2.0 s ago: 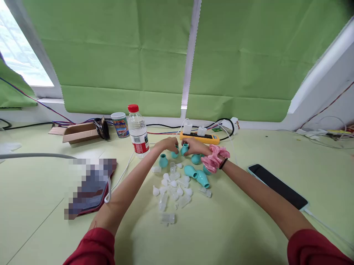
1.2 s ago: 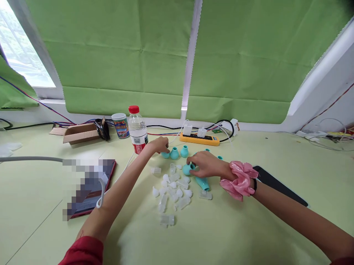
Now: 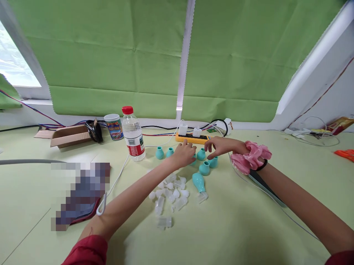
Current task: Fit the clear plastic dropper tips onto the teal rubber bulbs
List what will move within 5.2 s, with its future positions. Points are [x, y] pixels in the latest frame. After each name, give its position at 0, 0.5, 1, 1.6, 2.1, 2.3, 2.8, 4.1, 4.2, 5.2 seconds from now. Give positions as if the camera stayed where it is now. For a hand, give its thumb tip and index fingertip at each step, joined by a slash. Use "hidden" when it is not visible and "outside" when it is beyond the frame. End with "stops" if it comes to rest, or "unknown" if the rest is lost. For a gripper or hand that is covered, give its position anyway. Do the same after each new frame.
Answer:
teal rubber bulb: [194, 157] [197, 145] [198, 147] [199, 147] [199, 153] [199, 153] hidden [199, 151] stops
teal rubber bulb: [201, 155] [201, 155] [206, 152] stops
teal rubber bulb: [213, 162] [213, 154] [216, 154] stops
teal rubber bulb: [205, 169] [205, 169] [205, 169] [205, 169] [205, 169] [205, 169] [205, 169] [199, 157] [198, 158] [195, 159]
teal rubber bulb: [199, 182] [199, 182] [199, 182] [199, 182] [199, 182] [199, 182] [199, 182] [214, 162] stops
left hand: [196, 160]/[196, 152] [198, 142]/[199, 139] [201, 144]/[199, 140] [202, 143]/[202, 140] [203, 147]/[202, 143] [202, 149]/[201, 145] [210, 149]/[212, 146] [200, 162]/[197, 154] [199, 164]/[196, 155] [172, 194]/[169, 172]
right hand: [209, 159]/[207, 153] [215, 153]/[213, 150] [204, 151]/[206, 150] [209, 153]/[208, 149] [210, 156]/[209, 150] [210, 155]/[209, 150] [213, 151]/[210, 138] [214, 178]/[214, 172] [211, 184]/[209, 177] [176, 204]/[168, 169]

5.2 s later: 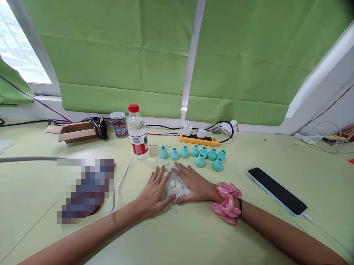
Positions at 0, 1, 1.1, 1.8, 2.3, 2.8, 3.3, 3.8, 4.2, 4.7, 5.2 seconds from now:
clear plastic dropper tube: hidden [181, 187] [181, 187] [177, 195] stops
left hand: [174, 194]/[172, 171] [164, 195]/[163, 193] [164, 196]/[162, 197] [167, 194]/[169, 195] [169, 199]/[174, 196] [169, 201]/[172, 197] [167, 196]/[171, 196] [168, 196]/[171, 198] [167, 199]/[175, 194] [166, 200]/[173, 189] [169, 201]/[172, 191]
right hand: [179, 205]/[172, 168] [181, 193]/[179, 184] [182, 192]/[179, 183] [182, 201]/[175, 196] [178, 201]/[174, 195] [176, 203]/[173, 195] [177, 204]/[173, 197] [177, 204]/[173, 197] [176, 204]/[173, 196] stops

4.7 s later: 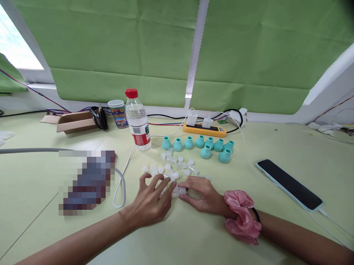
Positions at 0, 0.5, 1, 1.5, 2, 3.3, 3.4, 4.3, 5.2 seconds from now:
teal rubber bulb: [178, 145] [178, 145] [178, 145] [178, 145] [178, 145] [178, 145] [178, 145] [178, 145] [183, 165]
clear plastic dropper tube: [179, 191] [180, 191] [180, 192] [179, 191] [178, 192] [179, 191] [178, 189] [170, 179] [163, 174]
left hand: [169, 194]/[177, 183] [173, 195]/[176, 185] [173, 195]/[176, 185] [175, 197]/[178, 186] [177, 198]/[180, 186] [176, 199]/[180, 185] [176, 198]/[179, 184] [171, 188]/[168, 184] [166, 177]/[166, 174]
right hand: [181, 198]/[177, 188] [181, 198]/[178, 189] [180, 198]/[178, 190] [181, 198]/[178, 189] [185, 201]/[179, 195] [186, 198]/[181, 197] [184, 201]/[181, 193] [180, 167]/[179, 153] [181, 170]/[181, 163]

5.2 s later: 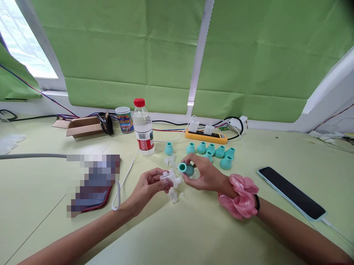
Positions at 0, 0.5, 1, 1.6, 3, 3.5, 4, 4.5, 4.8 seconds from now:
teal rubber bulb: [187, 169] [188, 189] [187, 195] [200, 176] [192, 189] [194, 191] [194, 205] [186, 152] [180, 150]
clear plastic dropper tube: [168, 177] [174, 188] [173, 196] [188, 173] [180, 182] [180, 186] [179, 189] [182, 142] [180, 142]
translucent white dropper tip: hidden hidden hidden hidden [172, 178] [173, 183] [172, 184] [181, 136] [180, 138]
left hand: [171, 181]/[171, 178] [178, 189]/[174, 189] [178, 200]/[177, 197] [158, 175]/[167, 165] [169, 174]/[168, 180] [173, 182]/[170, 183] [173, 182]/[172, 185] [168, 183]/[169, 167] [165, 185]/[169, 171]
right hand: [185, 175]/[185, 168] [185, 189]/[183, 187] [179, 206]/[182, 204] [186, 188]/[187, 185] [180, 190]/[176, 182] [179, 194]/[180, 197] [179, 188]/[177, 199] [181, 145]/[184, 146] [179, 143]/[181, 142]

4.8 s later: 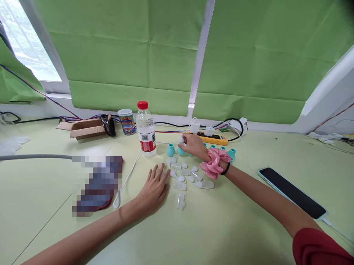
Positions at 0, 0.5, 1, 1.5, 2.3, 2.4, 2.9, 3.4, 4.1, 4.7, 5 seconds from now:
clear plastic dropper tube: hidden [166, 178] [165, 176] [170, 184] [172, 185] [172, 185] [172, 184] [172, 184] [171, 184] [176, 187] [178, 187]
left hand: [167, 185]/[171, 172] [168, 181]/[170, 174] [166, 179]/[171, 173] [171, 185]/[171, 183] [172, 189]/[174, 182] [172, 188]/[173, 182] [173, 188]/[175, 183] [174, 187]/[175, 184] [172, 185]/[174, 183] [172, 191]/[178, 184] [174, 192]/[178, 185]
right hand: [181, 144]/[182, 143] [180, 147]/[181, 136] [186, 173]/[184, 174] [181, 180]/[185, 180] [180, 178]/[176, 175] [181, 177]/[177, 175] [177, 186]/[174, 185] [177, 186]/[174, 187] [177, 188]/[172, 185] [176, 190]/[172, 186] [177, 192]/[175, 186]

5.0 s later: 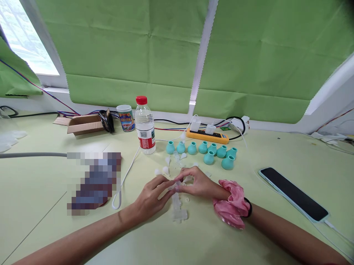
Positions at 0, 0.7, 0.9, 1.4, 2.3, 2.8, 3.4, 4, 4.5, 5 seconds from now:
teal rubber bulb: [192, 149] [192, 149] [191, 148] [184, 185] [165, 192] [166, 192] [155, 179] [154, 180] [159, 191] [161, 198]
clear plastic dropper tube: [176, 185] [169, 179] [169, 180] [171, 172] [182, 187] [181, 186] [164, 170] [165, 171] [172, 183] [173, 189]
translucent white dropper tip: hidden hidden hidden hidden hidden hidden hidden [171, 167] [179, 181] [180, 186]
left hand: [173, 191]/[177, 183] [168, 184]/[170, 178] [169, 183]/[170, 178] [171, 176]/[169, 174] [180, 197]/[177, 191] [178, 195]/[173, 194] [168, 177]/[166, 179] [166, 176]/[167, 172] [171, 188]/[174, 178] [172, 193]/[175, 181]
right hand: [175, 191]/[173, 184] [189, 150]/[192, 137] [191, 149]/[191, 144] [185, 191]/[184, 180] [186, 195]/[180, 185] [181, 195]/[176, 193] [178, 174]/[173, 168] [174, 170]/[169, 165] [185, 183]/[181, 182] [184, 187]/[183, 187]

